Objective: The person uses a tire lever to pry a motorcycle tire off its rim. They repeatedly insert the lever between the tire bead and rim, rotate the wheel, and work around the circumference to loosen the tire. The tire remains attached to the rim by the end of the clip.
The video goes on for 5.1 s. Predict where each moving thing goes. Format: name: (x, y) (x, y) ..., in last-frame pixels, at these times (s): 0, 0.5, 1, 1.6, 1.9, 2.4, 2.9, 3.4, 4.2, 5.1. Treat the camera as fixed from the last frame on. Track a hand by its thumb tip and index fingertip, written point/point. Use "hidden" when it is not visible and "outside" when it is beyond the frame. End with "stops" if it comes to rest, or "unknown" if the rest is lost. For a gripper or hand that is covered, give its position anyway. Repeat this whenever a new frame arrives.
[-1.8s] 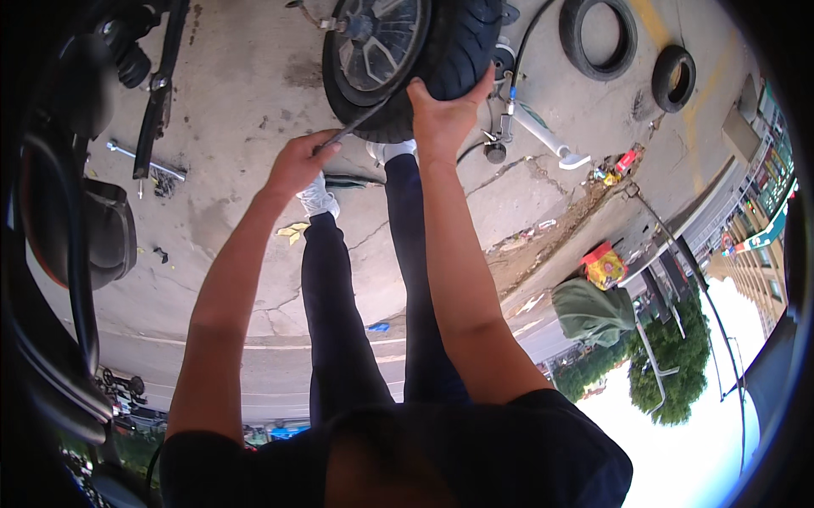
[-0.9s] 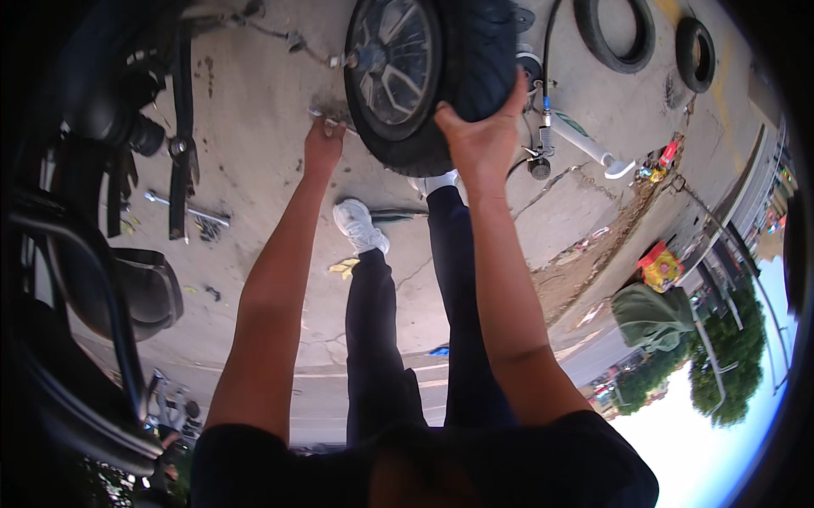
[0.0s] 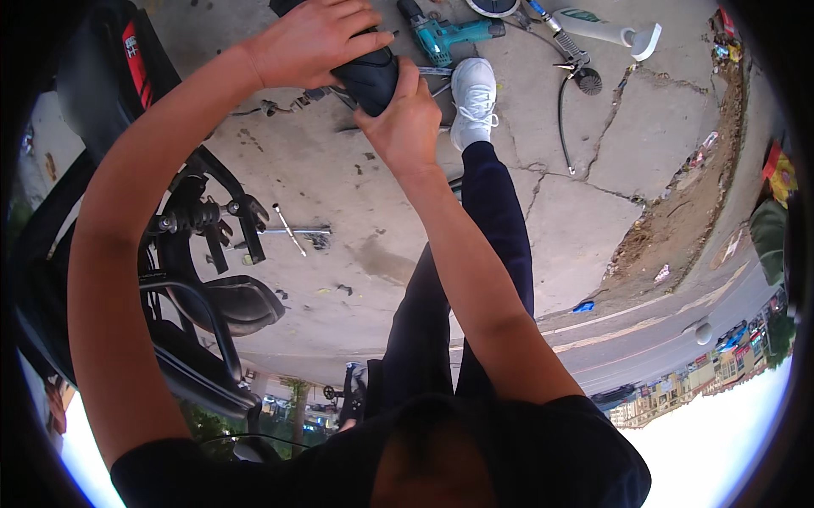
motorcycle wheel with black tire: (350, 53) (356, 61) (351, 79) (377, 83) (389, 94) (330, 65) (292, 115) (276, 127) (289, 123) (284, 128)
dark steel tire lever: (406, 123) (417, 125) (417, 125) (417, 125) (417, 125) (417, 125) (417, 125) (411, 127) (386, 127) (313, 132)
left hand: (348, 64)/(389, 35) (347, 60)/(376, 35) (347, 84)/(399, 74) (381, 73)/(390, 65) (412, 72)/(418, 65) (369, 123)/(387, 85) (276, 128)/(211, 114) (258, 165)/(207, 137) (256, 112)/(222, 90) (255, 123)/(223, 98)
right hand: (362, 111)/(401, 58) (370, 109)/(410, 55) (365, 132)/(401, 94) (385, 124)/(426, 83) (382, 122)/(426, 92) (362, 149)/(396, 104) (357, 193)/(355, 169) (417, 126)/(415, 122) (420, 161)/(424, 182) (324, 162)/(327, 183)

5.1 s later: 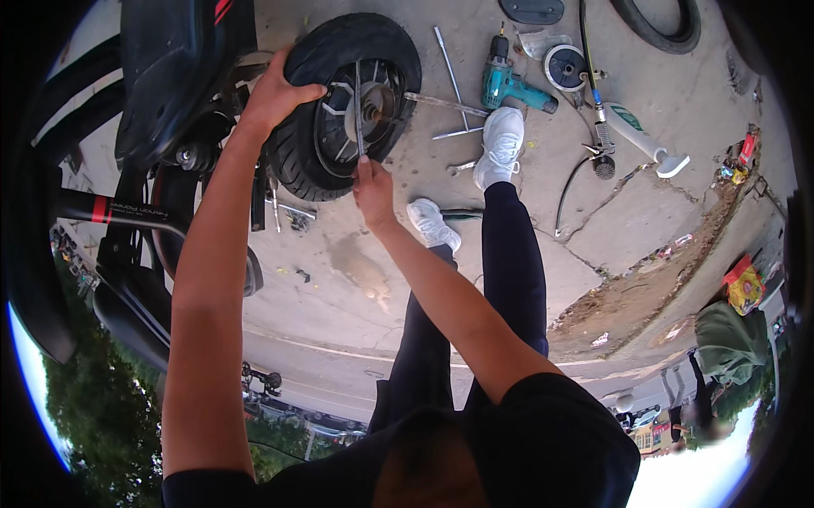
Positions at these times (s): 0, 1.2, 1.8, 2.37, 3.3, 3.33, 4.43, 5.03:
motorcycle wheel with black tire: (343, 107) (336, 113) (344, 113) (350, 112) (347, 121) stops
dark steel tire lever: (360, 121) (403, 139) (427, 152) (385, 61) (419, 231) (413, 224) (358, 200) (337, 199)
left hand: (321, 90)/(293, 47) (320, 127)/(286, 86) (332, 157)/(295, 116) (344, 160)/(303, 131) (333, 136)/(287, 100) (326, 142)/(280, 106) (315, 150)/(280, 130) (321, 151)/(285, 131)
right hand: (364, 155)/(356, 175) (420, 163)/(432, 192) (458, 175)/(476, 194) (412, 18)/(449, 5) (445, 286)/(443, 284) (443, 283)/(440, 275) (398, 262)/(394, 226) (351, 263)/(357, 220)

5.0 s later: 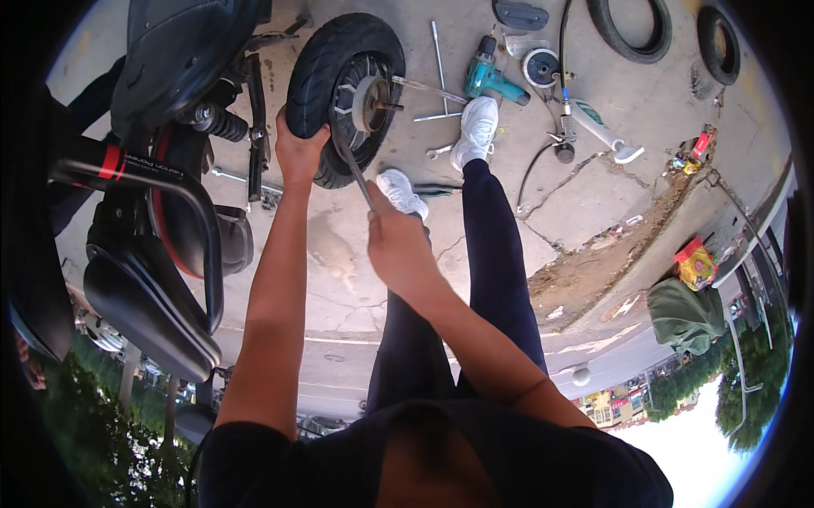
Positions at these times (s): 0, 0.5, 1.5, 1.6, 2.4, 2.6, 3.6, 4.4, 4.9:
dark steel tire lever: (354, 168) (348, 107) (392, 132) (384, 137) (368, 102) (392, 101) (419, 94) (401, 37) (420, 140)
left hand: (326, 126)/(289, 104) (327, 126)/(292, 108) (319, 63)/(280, 63) (323, 48)/(285, 47) (335, 57)/(306, 25) (331, 65)/(307, 32) (342, 114)/(312, 71) (339, 119)/(310, 80) (336, 109)/(306, 72)
right hand: (374, 223)/(376, 186) (434, 119)/(419, 107) (406, 164)/(397, 167) (386, 153)/(378, 160) (349, 134)/(341, 138) (394, 130)/(385, 144) (454, 130)/(468, 147) (436, 21)/(449, 12) (444, 184)/(436, 192)

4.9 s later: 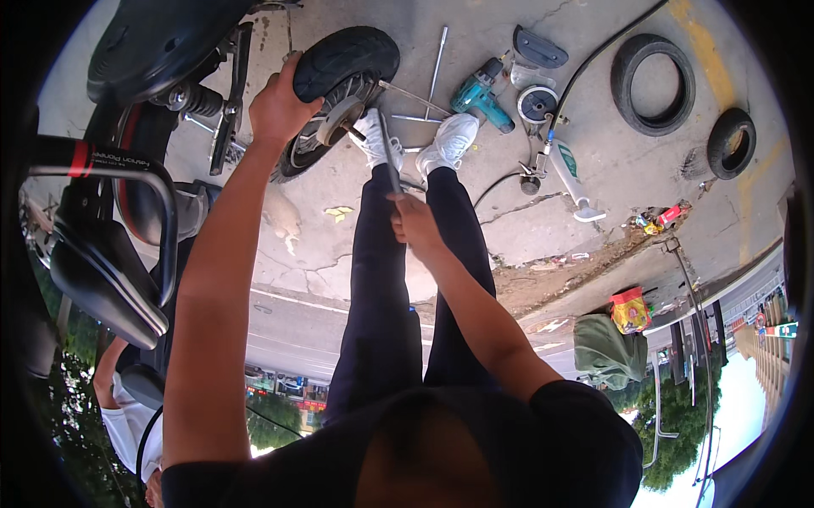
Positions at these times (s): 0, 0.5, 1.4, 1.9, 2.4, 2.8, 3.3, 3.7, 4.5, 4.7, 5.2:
motorcycle wheel with black tire: (333, 99) (328, 102) (323, 104) (330, 121) (327, 123) (331, 138) (331, 124) (331, 129) (354, 133) (361, 130) (368, 142)
dark steel tire lever: (388, 159) (450, 138) (422, 122) (490, 100) (511, 101) stops
shiny flat tire lever: (415, 98) (415, 98) (415, 98) (415, 98) (423, 108) (443, 119) (445, 159) (445, 99) (506, 114) (564, 183) (452, 138)
left hand: (317, 98)/(298, 52) (312, 85)/(294, 42) (299, 94)/(277, 49) (309, 116)/(271, 84) (303, 123)/(265, 90) (311, 158)/(284, 116) (298, 162)/(268, 121) (302, 162)/(269, 133) (332, 162)/(302, 133) (351, 148)/(321, 122) (351, 172)/(321, 147)
right hand: (400, 195)/(391, 200) (480, 179)/(475, 159) (436, 150)/(434, 134) (481, 108)/(486, 104) (419, 100)/(419, 92) (446, 116)/(451, 114) (456, 96)/(449, 103) (430, 80)/(435, 77) (493, 122)/(497, 115) (554, 171)/(554, 175) (447, 143)/(453, 141)

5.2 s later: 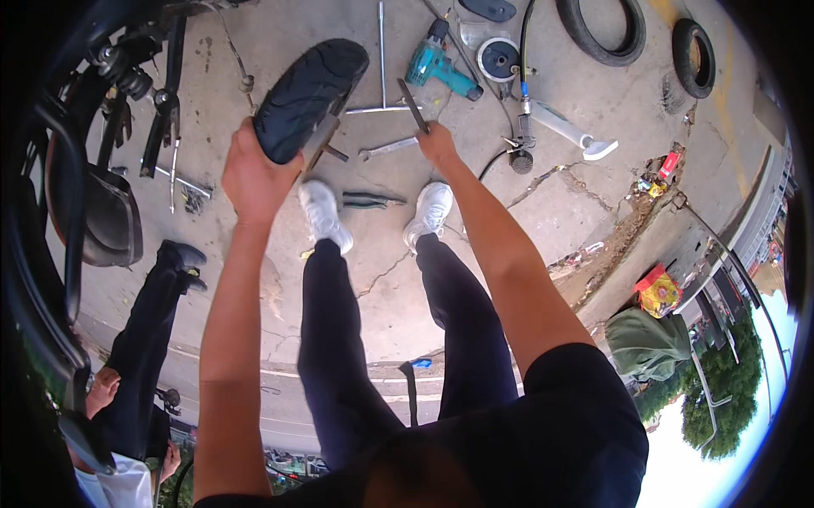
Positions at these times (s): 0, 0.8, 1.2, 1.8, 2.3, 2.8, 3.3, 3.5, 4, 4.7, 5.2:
motorcycle wheel with black tire: (309, 104) (261, 128) (275, 136) (328, 144) (306, 111) (282, 84) (298, 65) (298, 54) (293, 48) (290, 60) (295, 59)
shiny flat tire lever: (418, 117) (400, 125) stops
left hand: (295, 149)/(253, 117) (225, 143)/(191, 104) (195, 179)/(188, 147) (276, 162)/(275, 143) (251, 177)/(233, 145) (200, 82)/(183, 83) (164, 45)/(180, 30) (207, 104)/(219, 81) (244, 79)/(222, 70) (238, 81)/(193, 32) (256, 59)/(222, 5)
right hand: (416, 132)/(423, 131) (373, 80)/(366, 37) (332, 101)/(297, 51) (389, 131)/(362, 78) (390, 120)/(401, 73) (365, 76)/(355, 77) (383, 71)/(353, 83) (364, 63)/(339, 76) (372, 51)/(349, 55) (331, 75)/(355, 24) (306, 71)/(353, 10)

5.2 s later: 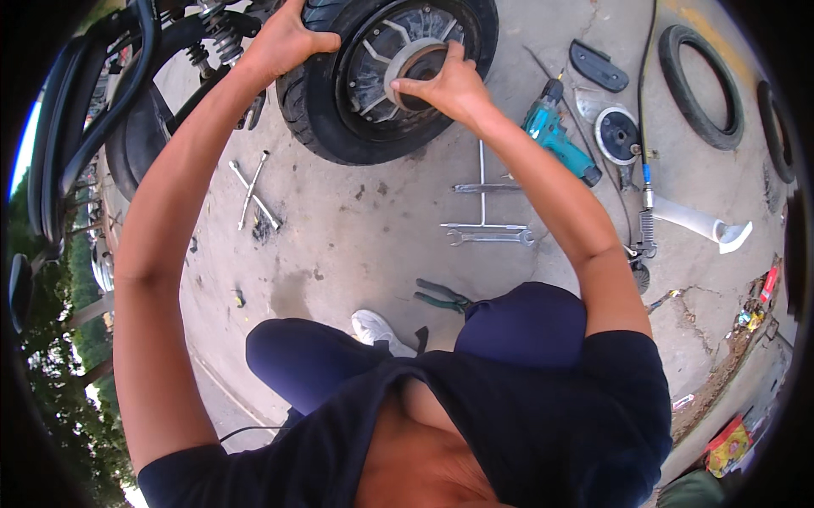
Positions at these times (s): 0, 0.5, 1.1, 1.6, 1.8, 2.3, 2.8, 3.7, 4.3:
motorcycle wheel with black tire: (385, 70) (388, 63) (378, 103) (352, 164) (346, 170) (317, 192) (321, 157) (344, 143) (336, 122)
left hand: (336, 43)/outside (347, 45)/outside (325, 150)/(276, 80) (340, 162)/(310, 81) (311, 195)/(286, 123) (266, 236)/(234, 185) (282, 197)/(252, 148) (280, 158)/(247, 121) (263, 176)/(236, 111)
right hand: (397, 92)/(459, 44) (398, 99)/(460, 53) (453, 79)/(414, 129) (418, 118)/(418, 132) (429, 122)/(435, 78) (382, 142)/(372, 87) (382, 99)/(354, 29) (409, 17)/(427, 30) outside/(431, 13)

